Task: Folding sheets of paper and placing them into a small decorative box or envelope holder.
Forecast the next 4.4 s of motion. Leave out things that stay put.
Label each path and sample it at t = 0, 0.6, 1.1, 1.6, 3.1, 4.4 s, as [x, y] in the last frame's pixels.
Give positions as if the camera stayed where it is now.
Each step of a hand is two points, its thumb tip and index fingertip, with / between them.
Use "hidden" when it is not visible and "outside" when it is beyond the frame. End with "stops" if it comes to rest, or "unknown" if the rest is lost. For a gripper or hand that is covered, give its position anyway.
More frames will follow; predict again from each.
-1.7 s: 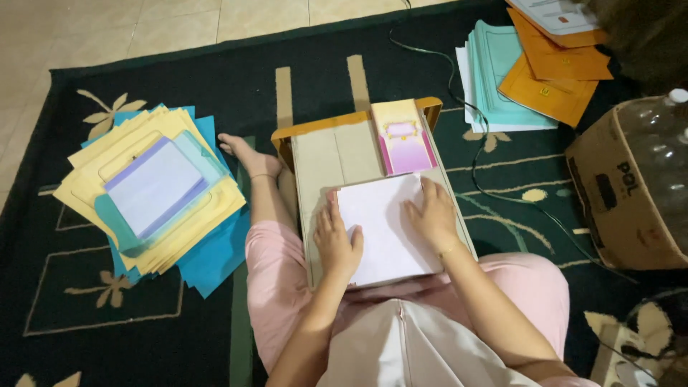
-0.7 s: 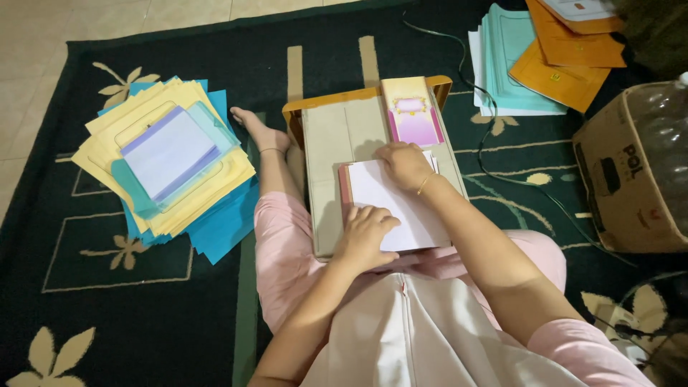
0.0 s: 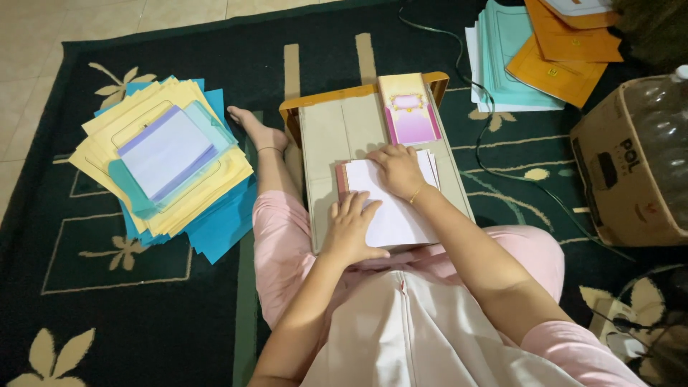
pink and yellow printed sheet with white back: [389, 200] [392, 200] [391, 199] [393, 195] [397, 190] [407, 200]
left hand: [384, 258]/[379, 204] [386, 258]/[381, 202] [381, 201]/[366, 180] [371, 200]/[348, 179] [379, 190]/[390, 177] [396, 199]/[383, 175]
right hand: [382, 167]/[369, 158] [383, 167]/[382, 155] [381, 165]/[383, 153] [394, 223]/[395, 197] [421, 221]/[425, 190] [399, 173]/[404, 151]

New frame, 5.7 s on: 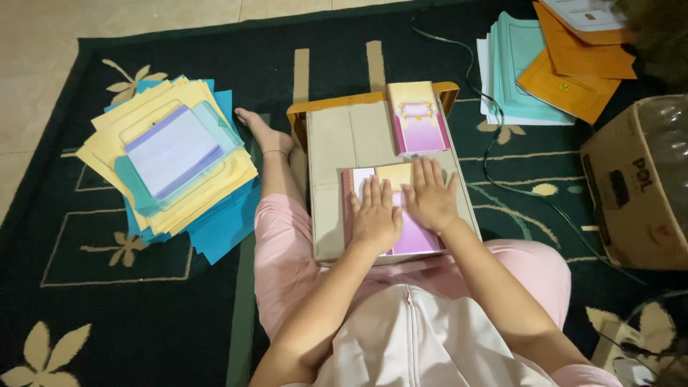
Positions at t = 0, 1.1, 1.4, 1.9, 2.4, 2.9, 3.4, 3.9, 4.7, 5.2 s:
left hand: [398, 210]/[386, 183] [407, 248]/[394, 215] [397, 179]/[380, 156] [403, 226]/[391, 197] [401, 229]/[389, 199] [395, 175]/[377, 154] [400, 220]/[388, 190] [401, 231]/[389, 200] [396, 226]/[379, 195] [396, 223]/[382, 195]
right hand: [407, 184]/[418, 162] [413, 210]/[419, 185] [414, 211]/[420, 187] [413, 211]/[419, 184] [413, 211]/[419, 185] [413, 211]/[420, 185] [413, 210]/[418, 184] [412, 211]/[418, 184] [411, 207]/[417, 181] [398, 171]/[409, 149]

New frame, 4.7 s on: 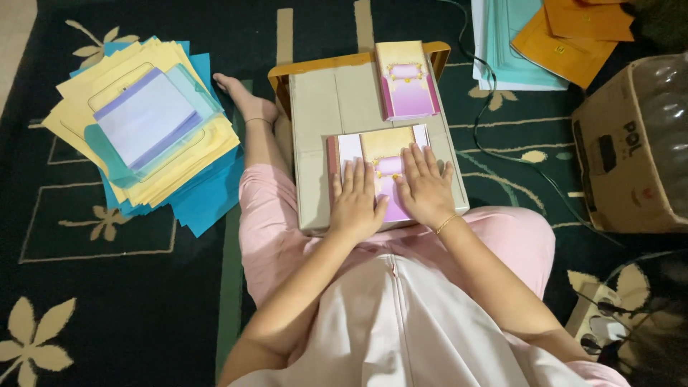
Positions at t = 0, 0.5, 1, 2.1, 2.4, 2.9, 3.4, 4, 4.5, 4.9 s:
pink and yellow printed sheet with white back: [391, 175] [393, 176] [390, 175] [395, 174] [390, 176] [397, 176] [391, 176] [398, 132] [399, 89] [400, 87]
left hand: [386, 199]/[368, 167] [386, 196]/[371, 167] [386, 196]/[370, 167] [388, 193]/[372, 164] [386, 195]/[370, 166] [387, 150]/[369, 127] [384, 182]/[357, 168] [373, 149]/[373, 137] [382, 104]/[377, 94] [376, 103]/[366, 98]
right hand: [400, 179]/[407, 152] [387, 142]/[399, 119] [400, 201]/[403, 172] [389, 149]/[399, 125] [393, 188]/[400, 162] [397, 193]/[403, 164] [391, 196]/[404, 160] [411, 163]/[435, 130] [408, 111]/[420, 96] [419, 100]/[422, 91]

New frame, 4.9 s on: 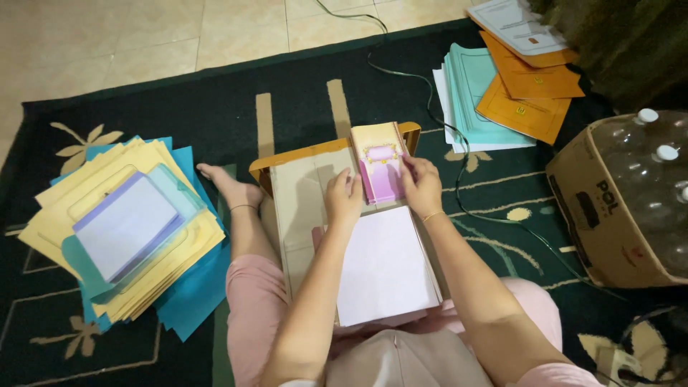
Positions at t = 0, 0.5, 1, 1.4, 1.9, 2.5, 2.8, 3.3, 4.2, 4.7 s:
pink and yellow printed sheet with white back: [384, 264] [377, 248] [379, 241] [378, 242] [378, 240] [380, 240] [382, 238] [375, 234] [385, 239] [384, 240]
left hand: [360, 177]/[349, 171] [356, 255]/[343, 229] [357, 254]/[343, 226] [357, 254]/[343, 227] [358, 253]/[343, 226] [359, 254]/[345, 227] [358, 253]/[345, 226] [332, 252]/[315, 242] [379, 263]/[366, 231] [375, 259]/[365, 230]
right hand: [401, 169]/[404, 159] [359, 232]/[362, 206] [380, 274]/[374, 242] [377, 260]/[377, 231] [367, 223]/[370, 199] [373, 236]/[373, 211] [374, 252]/[373, 224] [387, 287]/[389, 253] [388, 279]/[389, 247] [382, 252]/[382, 223]

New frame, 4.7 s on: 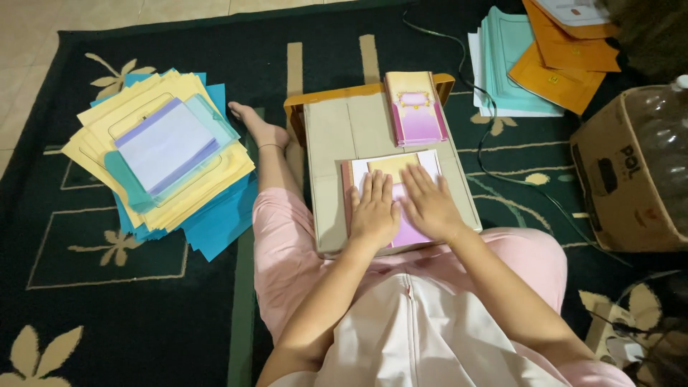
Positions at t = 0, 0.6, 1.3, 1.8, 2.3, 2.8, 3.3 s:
left hand: [397, 203]/[388, 179] [396, 206]/[387, 180] [397, 208]/[387, 182] [397, 203]/[388, 177] [384, 168]/[367, 149] [394, 209]/[382, 184] [397, 237]/[386, 205]
right hand: [404, 197]/[405, 172] [394, 182]/[397, 159] [398, 183]/[399, 162] [406, 202]/[407, 178] [400, 189]/[403, 166] stops

